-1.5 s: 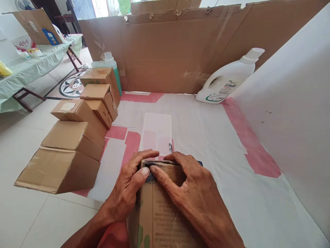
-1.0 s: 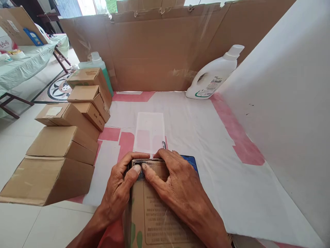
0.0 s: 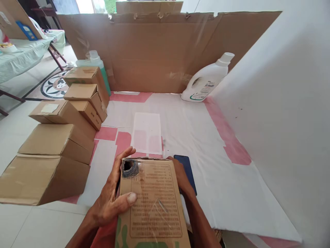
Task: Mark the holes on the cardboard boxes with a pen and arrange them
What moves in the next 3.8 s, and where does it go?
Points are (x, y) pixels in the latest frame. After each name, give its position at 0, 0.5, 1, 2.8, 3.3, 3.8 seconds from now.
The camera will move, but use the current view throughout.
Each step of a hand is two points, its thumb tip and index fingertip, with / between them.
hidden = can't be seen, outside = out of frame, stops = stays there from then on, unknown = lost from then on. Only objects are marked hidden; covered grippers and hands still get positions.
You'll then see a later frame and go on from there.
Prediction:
cardboard box with green print: (151, 205) (147, 207) (148, 208) (154, 204) (132, 210) (145, 207)
clear pen with black grip: (168, 153) (193, 176) (193, 172) (162, 152) stops
black smartphone: (187, 172) (187, 172) (187, 172) hidden hidden (201, 191)
left hand: (136, 193)/(131, 150) (148, 191)/(144, 155) (150, 190)/(146, 155) (138, 183)/(132, 154) (138, 186)/(138, 158) (134, 189)/(135, 156)

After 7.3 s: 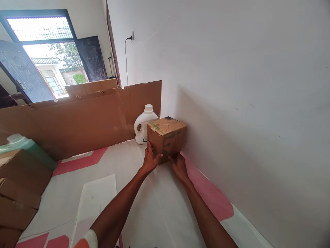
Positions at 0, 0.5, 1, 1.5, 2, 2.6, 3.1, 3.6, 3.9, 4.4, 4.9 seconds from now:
plain brown cardboard box: outside outside outside outside outside outside (98, 232) (92, 240) (90, 219) outside outside

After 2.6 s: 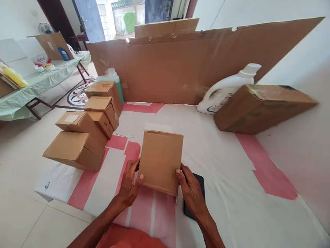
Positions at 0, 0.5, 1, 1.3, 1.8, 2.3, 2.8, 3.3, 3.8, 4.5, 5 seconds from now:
plain brown cardboard box: (160, 162) (154, 152) (158, 152) (153, 142) (145, 172) (143, 198) (138, 211) (129, 206) (136, 213) (143, 222) (144, 221)
clear pen with black grip: (173, 187) (173, 187) (173, 187) (173, 187) (173, 187) (173, 187) (173, 187) (173, 187) (176, 173) (204, 199) (205, 199)
left hand: (142, 173)/(143, 158) (135, 164)/(139, 152) (144, 180)/(138, 149) (146, 168)/(133, 144) (133, 165)/(132, 158) (143, 168)/(135, 152) (156, 174)/(150, 169) (151, 167)/(148, 165) (156, 182)/(153, 165) (162, 188)/(157, 169) (160, 188)/(155, 169)
right hand: (176, 167)/(170, 160) (165, 174)/(169, 158) (188, 168)/(180, 151) (169, 154)/(163, 146) (160, 162)/(163, 161) (158, 183)/(161, 181) (166, 179)/(167, 170) (158, 172)/(161, 165) (171, 184)/(174, 186) (178, 184)/(173, 182) (178, 186)/(174, 190)

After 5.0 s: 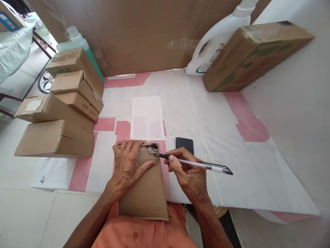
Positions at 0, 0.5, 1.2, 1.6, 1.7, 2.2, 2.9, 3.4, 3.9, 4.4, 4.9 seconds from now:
plain brown cardboard box: (145, 186) (155, 190) (152, 186) (143, 190) (142, 190) (128, 199) (137, 189) (129, 189) (125, 176) (99, 131) (211, 93)
clear pen with black grip: (195, 164) (169, 137) (158, 142) stops
black smartphone: (185, 147) (185, 147) (185, 155) (189, 161) (183, 166) (159, 173) (183, 157) stops
left hand: (153, 159)/(146, 144) (150, 157)/(143, 144) (149, 156)/(142, 143) (149, 158)/(142, 145) (148, 157)/(143, 145) (142, 156)/(141, 145) (149, 156)/(142, 143) (137, 150)/(131, 136) (108, 166)/(120, 158) (94, 151)/(109, 144) (162, 130)/(151, 115)
right hand: (169, 154)/(165, 159) (161, 140)/(163, 142) (177, 159)/(189, 157) (181, 162)/(173, 155) (179, 166)/(166, 160) (168, 156)/(143, 162) (189, 146)/(195, 161) (187, 154)/(190, 156) (152, 192)/(154, 163) (150, 138)/(138, 128) (186, 122)/(187, 115)

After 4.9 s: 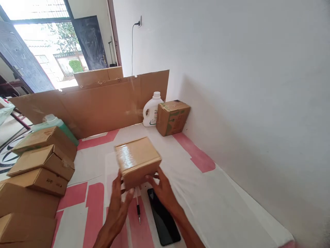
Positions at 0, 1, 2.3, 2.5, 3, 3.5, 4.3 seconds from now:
plain brown cardboard box: (138, 161) (189, 129) (180, 133) stops
plain brown cardboard box with large hole: (26, 232) hidden (70, 221) (95, 198) (99, 203) (102, 215) (108, 239)
left hand: (128, 189)/(120, 173) (181, 141)/(172, 134) outside outside/(67, 235) outside/(56, 224) unknown
right hand: (147, 175)/(149, 167) (181, 144)/(181, 146) (76, 243)/(82, 221) (104, 211)/(106, 202) (114, 201)/(112, 189) (106, 231)/(117, 220) (95, 209)/(96, 200)

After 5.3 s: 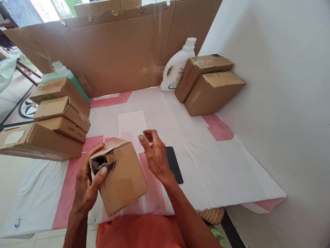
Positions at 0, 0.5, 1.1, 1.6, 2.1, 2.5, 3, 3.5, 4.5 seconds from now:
plain brown cardboard box with large hole: (120, 176) (118, 169) (121, 171) (123, 173) (117, 172) (115, 172) (118, 171) (115, 172) (110, 173)
clear pen with black grip: hidden (164, 139) (134, 162) (149, 156) (153, 121) (149, 151) (151, 157) hidden hidden
black smartphone: (174, 165) (174, 165) (174, 165) (174, 165) (174, 165) (174, 165) (167, 166) (131, 186) (131, 185)
left hand: (104, 165)/(101, 146) (103, 158)/(102, 144) (117, 173)/(103, 141) (119, 174)/(107, 143) (107, 173)/(98, 146) (107, 169)/(98, 144) (108, 168)/(100, 142) unknown
right hand: (138, 137)/(139, 134) (149, 141)/(152, 144) (121, 160)/(116, 162) (128, 157)/(125, 164) (145, 131)/(147, 130) (151, 159)/(154, 158) (162, 164)/(165, 164) (152, 164)/(121, 189) (156, 161)/(120, 186)

